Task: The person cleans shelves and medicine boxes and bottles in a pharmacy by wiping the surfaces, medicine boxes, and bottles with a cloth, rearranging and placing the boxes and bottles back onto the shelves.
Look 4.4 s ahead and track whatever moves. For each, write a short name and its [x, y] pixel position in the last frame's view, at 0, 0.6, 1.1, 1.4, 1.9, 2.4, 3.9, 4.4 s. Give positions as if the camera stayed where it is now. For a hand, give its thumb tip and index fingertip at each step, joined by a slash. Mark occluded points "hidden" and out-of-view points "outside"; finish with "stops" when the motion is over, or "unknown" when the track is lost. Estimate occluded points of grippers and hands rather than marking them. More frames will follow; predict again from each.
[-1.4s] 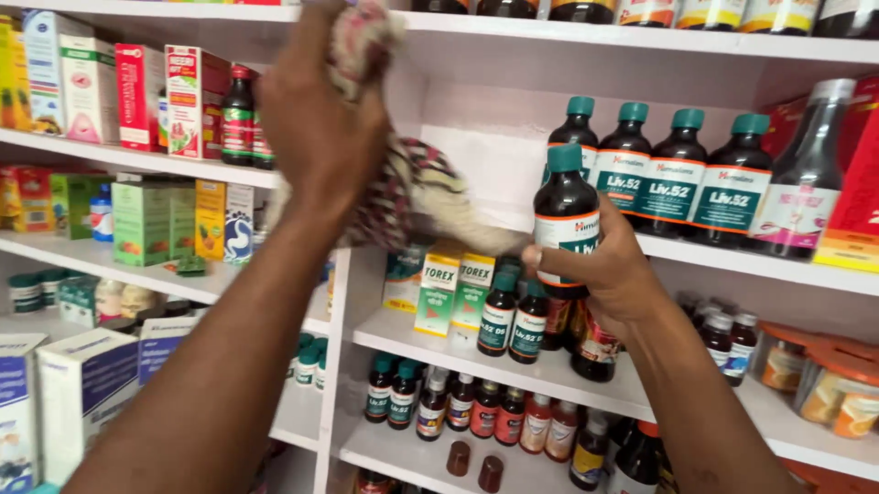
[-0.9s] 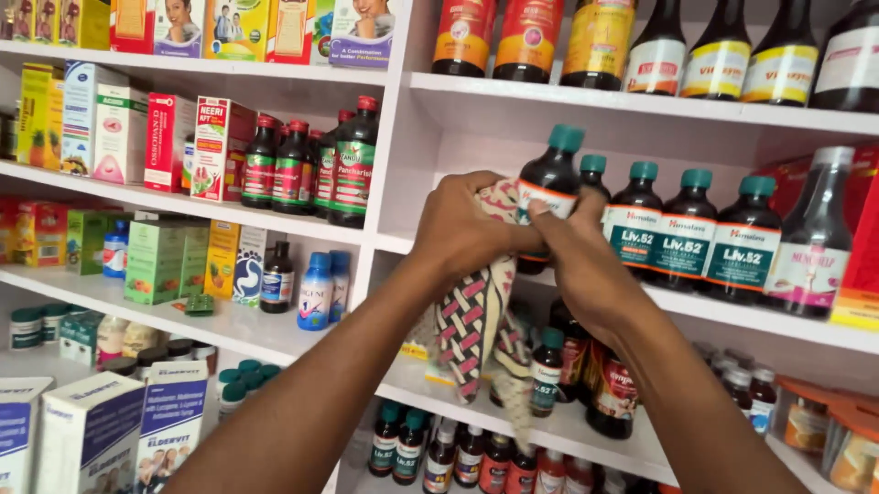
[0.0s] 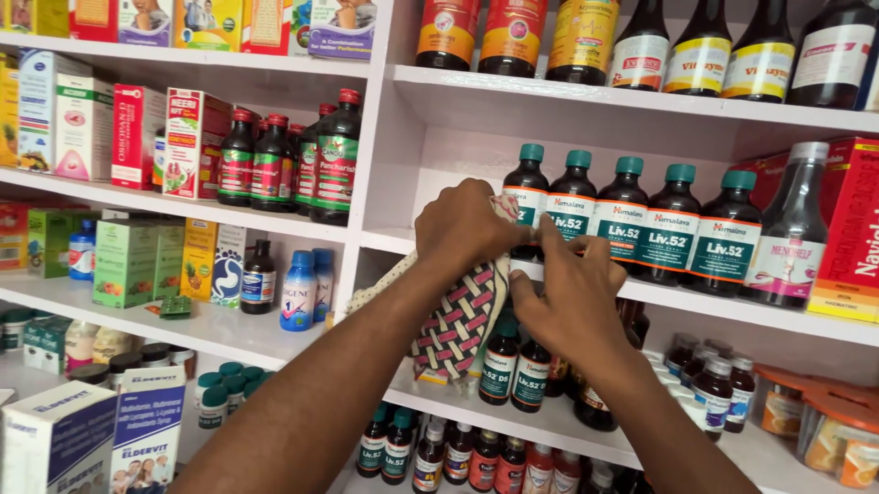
patterned cream and pink cloth: [460, 309] [468, 283] [459, 292] [466, 287] [339, 400] outside [283, 336] [94, 402]
blue and white Eldervit box: [146, 432] [146, 432] [146, 432] [146, 432] [146, 432] [118, 449] [377, 172] [241, 184]
left hand: [532, 237]/[490, 220] [528, 221]/[503, 200] [524, 227]/[495, 201] [501, 189]/[454, 171] [287, 276]/[293, 238] outside [257, 272]/[271, 251] [47, 367]/[34, 323]
right hand: [513, 282]/[542, 223] [516, 283]/[535, 243] [532, 300]/[545, 261] [535, 304]/[547, 254] [339, 329]/[315, 279] [124, 440]/[202, 361] [397, 207]/[442, 157] [217, 334]/[244, 298]

